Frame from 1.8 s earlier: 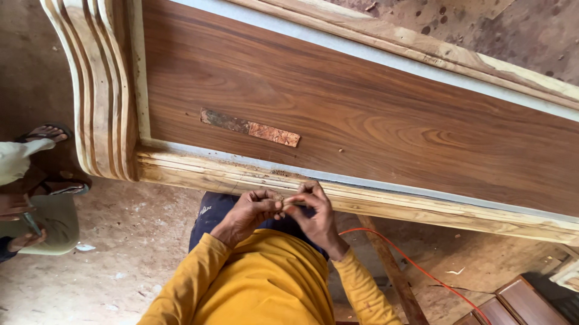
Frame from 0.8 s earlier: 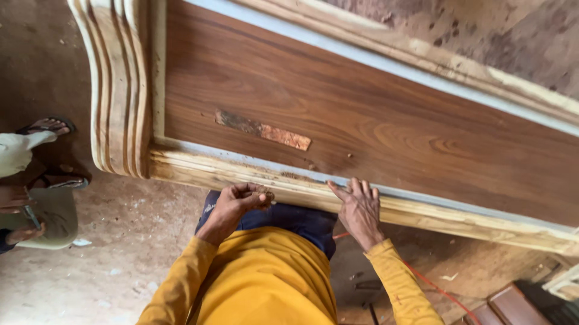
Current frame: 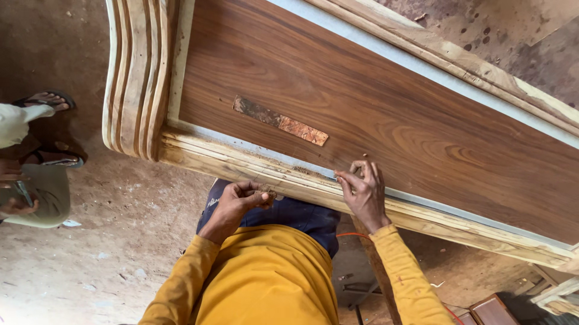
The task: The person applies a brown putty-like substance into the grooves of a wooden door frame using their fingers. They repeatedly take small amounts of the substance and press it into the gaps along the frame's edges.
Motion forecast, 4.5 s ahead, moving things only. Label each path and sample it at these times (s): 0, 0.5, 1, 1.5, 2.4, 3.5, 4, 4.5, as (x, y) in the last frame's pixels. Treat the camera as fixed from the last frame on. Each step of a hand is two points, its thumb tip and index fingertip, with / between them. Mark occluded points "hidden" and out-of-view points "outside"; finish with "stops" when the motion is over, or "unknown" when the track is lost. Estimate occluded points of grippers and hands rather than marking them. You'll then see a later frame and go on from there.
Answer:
lump of brown putty: (270, 193) (270, 196) (272, 192) (272, 185) (262, 183) (274, 191) (274, 198) (266, 188)
left hand: (265, 194)/(265, 190) (265, 196)/(266, 193) (266, 191)/(269, 188) (267, 186)/(269, 182) (256, 181)/(259, 178) (266, 191)/(269, 175) (273, 200)/(275, 192) (261, 189)/(262, 183)
right hand: (338, 179)/(338, 173) (361, 200)/(347, 184) (340, 198)/(341, 179) (337, 206)/(321, 187) (322, 190)/(320, 175) (289, 198)/(288, 179) (278, 208)/(281, 198) (313, 182)/(308, 173)

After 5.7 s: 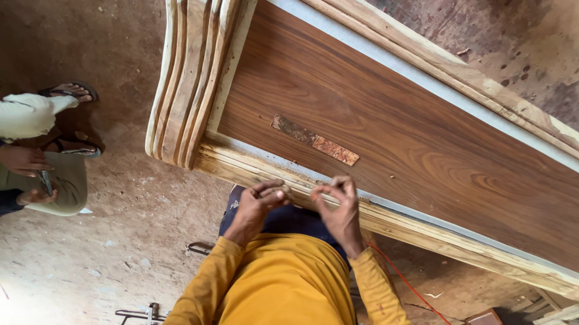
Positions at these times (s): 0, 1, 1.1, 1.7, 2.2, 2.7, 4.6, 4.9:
lump of brown putty: (283, 190) (263, 184) (264, 183) (262, 185) (262, 184) (248, 185) (233, 184) (239, 187)
left hand: (280, 193)/(281, 182) (257, 187)/(259, 177) (257, 186)/(259, 176) (256, 187)/(257, 177) (255, 187)/(258, 177) (241, 188)/(244, 177) (224, 189)/(227, 178) (232, 191)/(235, 179)
right hand: (311, 198)/(315, 193) (349, 179)/(318, 172) (359, 189)/(331, 177) (348, 198)/(343, 180) (335, 197)/(356, 183) (294, 186)/(308, 182) (537, 60)/(544, 62) (326, 188)/(309, 174)

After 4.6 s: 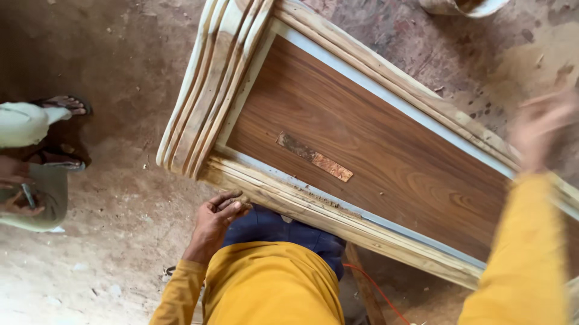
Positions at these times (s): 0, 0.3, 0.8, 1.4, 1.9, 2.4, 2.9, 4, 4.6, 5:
lump of brown putty: (243, 201) (249, 204) (247, 211) (254, 212) (270, 218) (311, 231) (335, 238) (331, 226) (343, 225) (366, 236)
left hand: (236, 206)/(237, 195) (243, 207)/(245, 196) (242, 214)/(242, 203) (250, 215)/(249, 204) (265, 222)/(266, 209) (305, 232)/(307, 224) (333, 238)/(334, 234) (327, 227)/(328, 224) (340, 227)/(342, 222) (360, 237)/(364, 231)
right hand: (510, 108)/(514, 110) (331, 207)/(315, 193) (335, 203)/(315, 193) (368, 232)/(369, 218) (319, 205)/(318, 194) (312, 246)/(316, 228) (358, 241)/(362, 234) (374, 221)/(359, 205) (386, 230)/(378, 220) (371, 246)/(371, 229)

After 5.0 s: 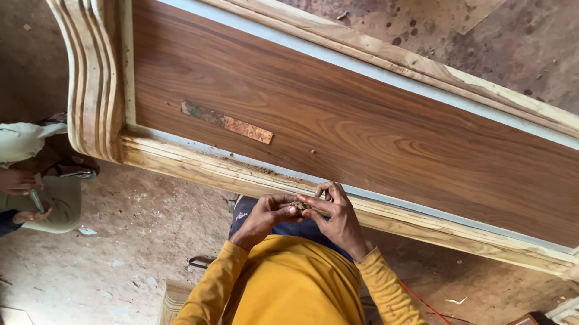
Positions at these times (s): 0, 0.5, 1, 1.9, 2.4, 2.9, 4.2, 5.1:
lump of brown putty: (300, 206) (307, 203) (305, 204) (284, 196) (278, 196) (283, 192) (289, 194) (322, 213)
left hand: (295, 209)/(303, 202) (301, 202)/(310, 198) (300, 203)/(304, 201) (278, 198)/(283, 195) (273, 194)/(279, 190) (277, 194)/(282, 190) (284, 195)/(289, 191) (319, 217)/(324, 211)
right hand: (305, 216)/(301, 197) (310, 212)/(310, 197) (333, 198)/(334, 191) (359, 201)/(342, 187) (353, 206)/(339, 186) (332, 201)/(323, 182) (363, 207)/(354, 192) (329, 221)/(329, 212)

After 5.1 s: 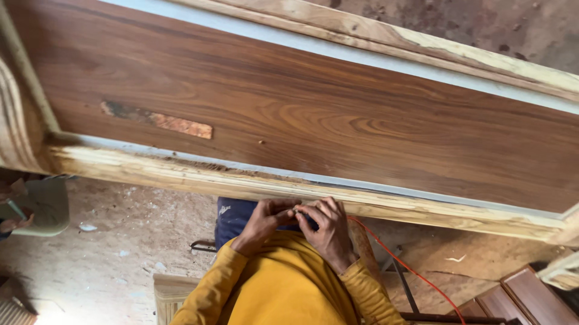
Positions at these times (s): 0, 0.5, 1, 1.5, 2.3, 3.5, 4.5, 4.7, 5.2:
lump of brown putty: (295, 208) (306, 209) (293, 197) (279, 190) (274, 189) (265, 188) (272, 179) (272, 180) (298, 208)
left hand: (293, 211)/(300, 205) (305, 214)/(308, 209) (288, 199)/(290, 196) (277, 192)/(280, 190) (271, 191)/(274, 188) (260, 187)/(264, 183) (269, 179)/(272, 177) (267, 180)/(270, 177) (294, 210)/(299, 202)
right hand: (300, 216)/(301, 206) (311, 221)/(314, 214) (337, 190)/(338, 187) (336, 205)/(328, 183) (354, 195)/(346, 186) (337, 200)/(337, 179) (320, 192)/(315, 174) (326, 198)/(323, 180) (303, 220)/(306, 205)

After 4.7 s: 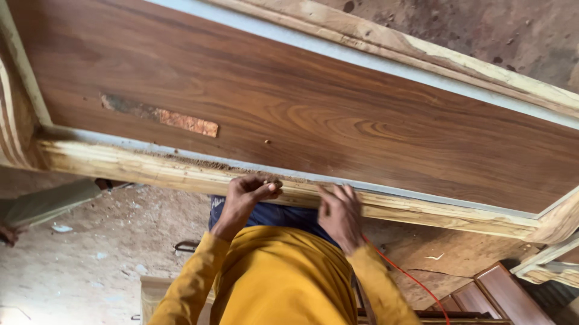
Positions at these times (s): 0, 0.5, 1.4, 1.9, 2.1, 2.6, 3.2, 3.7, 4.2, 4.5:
lump of brown putty: (275, 184) (300, 211) (295, 200) (295, 200) (295, 198) (292, 201) (281, 207) (286, 221) (326, 256) (348, 273)
left hand: (271, 185)/(273, 182) (296, 214)/(300, 205) (293, 204)/(295, 201) (294, 201)/(295, 199) (293, 200)/(294, 198) (290, 201)/(291, 200) (278, 209)/(281, 206) (284, 225)/(286, 217) (316, 256)/(325, 245) (348, 271)/(355, 261)
right hand: (326, 201)/(323, 183) (306, 223)/(309, 208) (358, 196)/(363, 196) (349, 213)/(347, 190) (367, 215)/(364, 192) (325, 212)/(326, 189) (339, 199)/(318, 189) (371, 209)/(348, 199) (342, 274)/(337, 260) (357, 287)/(350, 276)

